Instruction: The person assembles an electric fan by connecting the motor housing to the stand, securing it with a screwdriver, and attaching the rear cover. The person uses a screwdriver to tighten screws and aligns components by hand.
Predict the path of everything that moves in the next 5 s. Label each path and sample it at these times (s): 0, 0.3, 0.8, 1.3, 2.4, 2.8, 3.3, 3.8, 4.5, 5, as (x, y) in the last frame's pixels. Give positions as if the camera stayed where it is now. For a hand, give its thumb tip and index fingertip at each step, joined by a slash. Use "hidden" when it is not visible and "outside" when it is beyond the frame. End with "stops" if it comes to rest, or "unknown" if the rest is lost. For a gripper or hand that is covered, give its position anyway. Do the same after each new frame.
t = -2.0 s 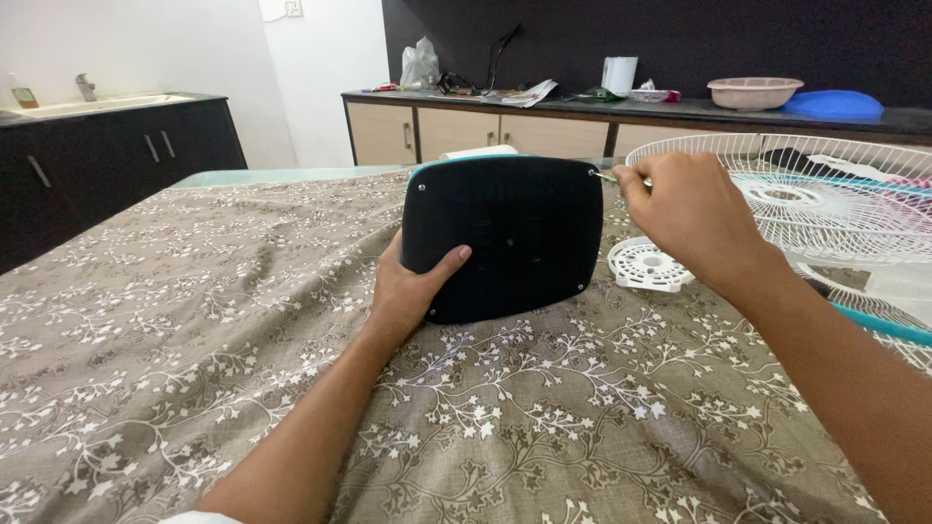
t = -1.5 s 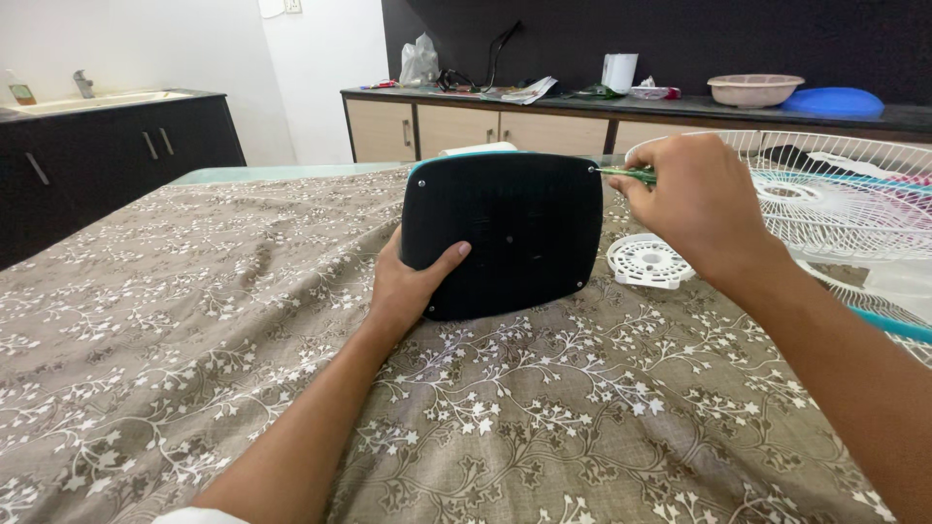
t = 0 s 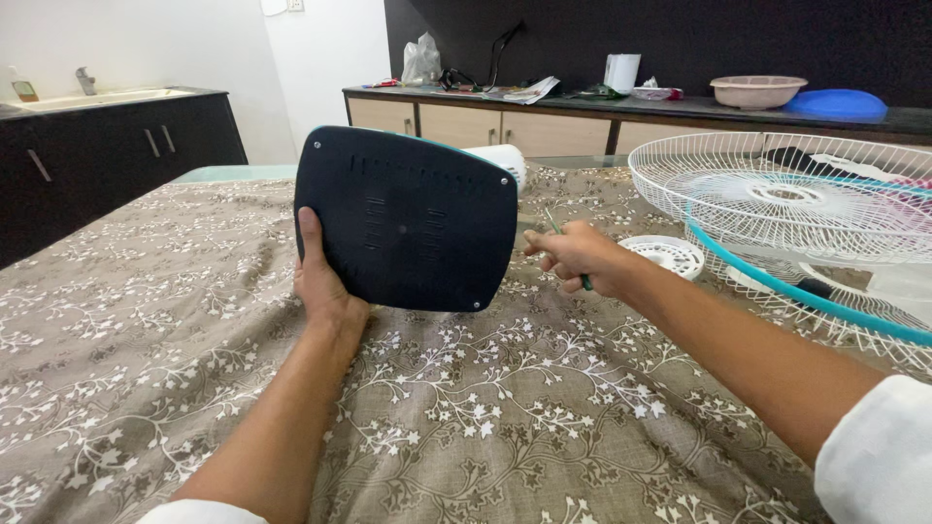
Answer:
teal fan stand with white motor housing: (408, 221) (400, 223) (411, 229) (398, 228) (409, 238) (421, 237) (436, 240) (446, 230) (401, 236) (402, 233)
green-handled screwdriver: (572, 258) (556, 276) (525, 277) (486, 279) (551, 180) (561, 174) (572, 168) (599, 165) (575, 182) (581, 187)
left hand: (308, 214)/(330, 213) (289, 213)/(326, 210) (293, 212)/(333, 198) (231, 212)/(283, 185) (221, 207)/(287, 183) (230, 193)/(295, 170) (276, 224)/(327, 201) (315, 222)/(349, 205) (238, 184)/(247, 155) (237, 179)/(266, 156)
right hand: (530, 234)/(529, 255) (516, 219)/(506, 250) (464, 216)/(447, 223) (445, 205)/(447, 229) (517, 190)/(531, 189) (542, 198)/(535, 149) (560, 215)/(565, 164) (562, 212)/(585, 181) (522, 213)/(567, 193) (538, 219)/(572, 177)

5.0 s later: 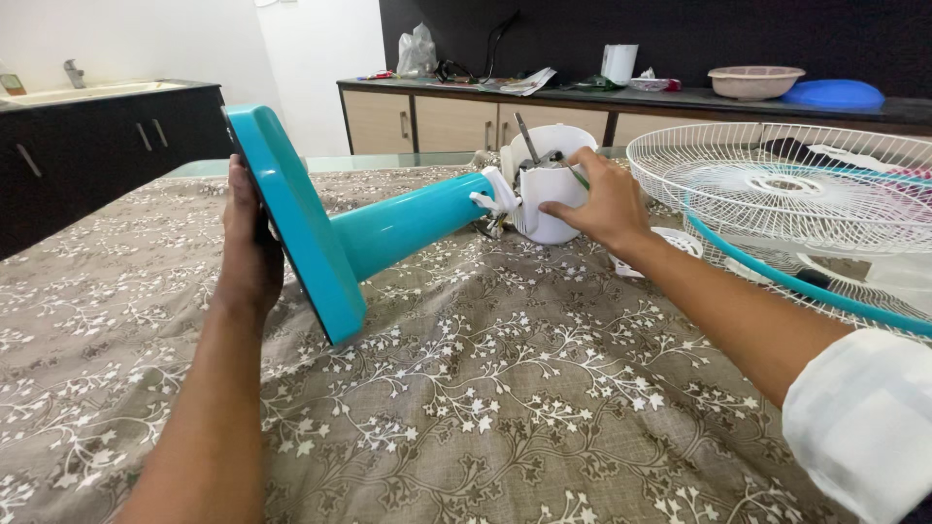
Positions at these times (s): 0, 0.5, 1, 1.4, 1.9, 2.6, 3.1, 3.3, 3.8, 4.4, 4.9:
teal fan stand with white motor housing: (400, 224) (402, 221) (405, 215) (407, 215) (392, 218) (359, 227) (354, 233) (337, 242) (346, 241) stops
green-handled screwdriver: (581, 179) (580, 172) (584, 175) (583, 174) (594, 175) (571, 230) (588, 259) (589, 265) (644, 233) (569, 307) (569, 307)
left hand: (233, 168)/(262, 146) (243, 162)/(268, 163) (299, 183)/(257, 126) (351, 209)/(258, 145) (330, 227)/(244, 167) (246, 212)/(169, 188) (286, 208)/(206, 158) (447, 252)/(416, 180) (453, 271)/(447, 201) (454, 261)/(447, 194) (448, 253)/(440, 196)
right hand: (538, 211)/(572, 169) (545, 199)/(572, 162) (545, 200)/(576, 163) (548, 199)/(578, 164) (550, 206)/(578, 173) (526, 248)/(567, 223) (537, 269)/(568, 220) (543, 274)/(571, 227) (613, 247)/(634, 235) (674, 275)/(652, 246) (658, 287)/(643, 255)

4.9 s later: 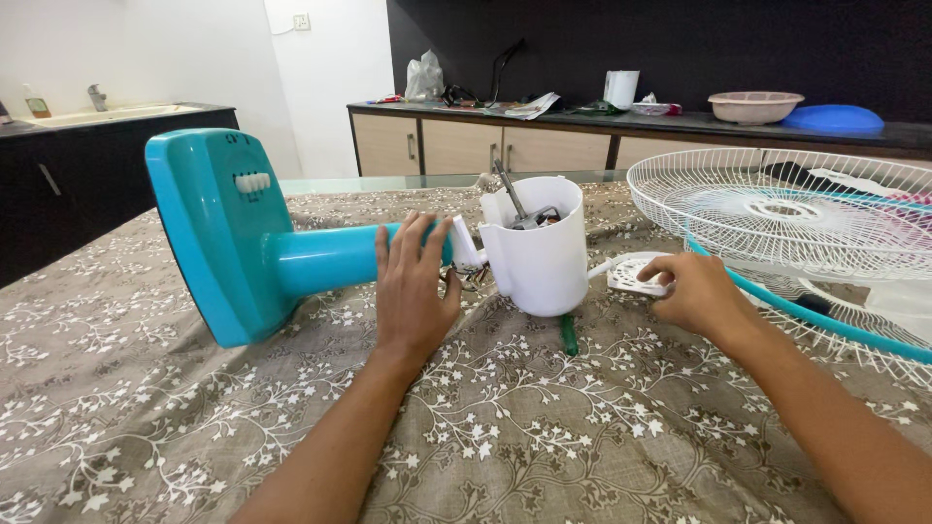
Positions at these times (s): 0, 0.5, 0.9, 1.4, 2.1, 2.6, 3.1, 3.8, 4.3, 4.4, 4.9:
round white perforated motor cover: (644, 274) (647, 262) (667, 262) (610, 158) (494, 198) (455, 181) (466, 189) (481, 194) (480, 187) (476, 184) (502, 177)
left hand: (452, 274)/(445, 218) (451, 267)/(434, 210) (456, 271)/(436, 210) (460, 263)/(438, 212) (499, 241)/(494, 225) (440, 225)/(438, 201) (432, 222)/(412, 191) (515, 232)/(432, 190) (483, 210)/(433, 179) (483, 210)/(434, 177) (494, 203)/(472, 167)
right hand: (661, 307)/(645, 275) (659, 266)/(647, 258) (690, 251)/(697, 234) (660, 145)/(654, 155) (525, 209)/(559, 173) (563, 159)/(564, 154) (517, 180)/(505, 139) (506, 190)/(496, 169) (511, 190)/(505, 177) stops

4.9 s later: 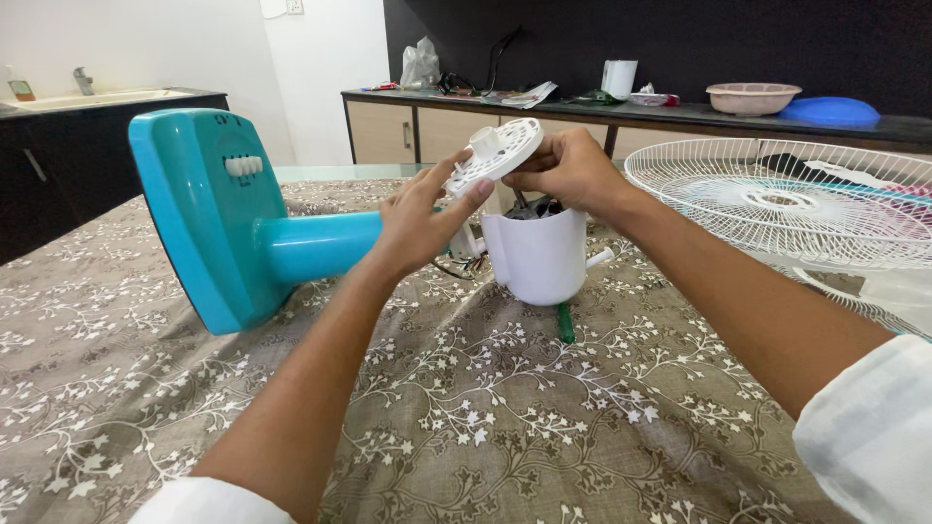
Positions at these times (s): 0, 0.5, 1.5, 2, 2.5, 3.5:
round white perforated motor cover: (495, 157) (514, 165) (509, 183) (510, 187) (514, 189) (529, 198)
left hand: (488, 190)/(467, 154) (495, 195)/(493, 170) (510, 220)/(484, 185) (505, 224)/(490, 182) (508, 224)/(485, 188) (520, 248)/(498, 184)
right hand: (510, 182)/(507, 167) (543, 166)/(536, 165) (532, 179)/(539, 161) (503, 144)/(505, 153) (495, 154)/(495, 155) (508, 143)/(510, 144)

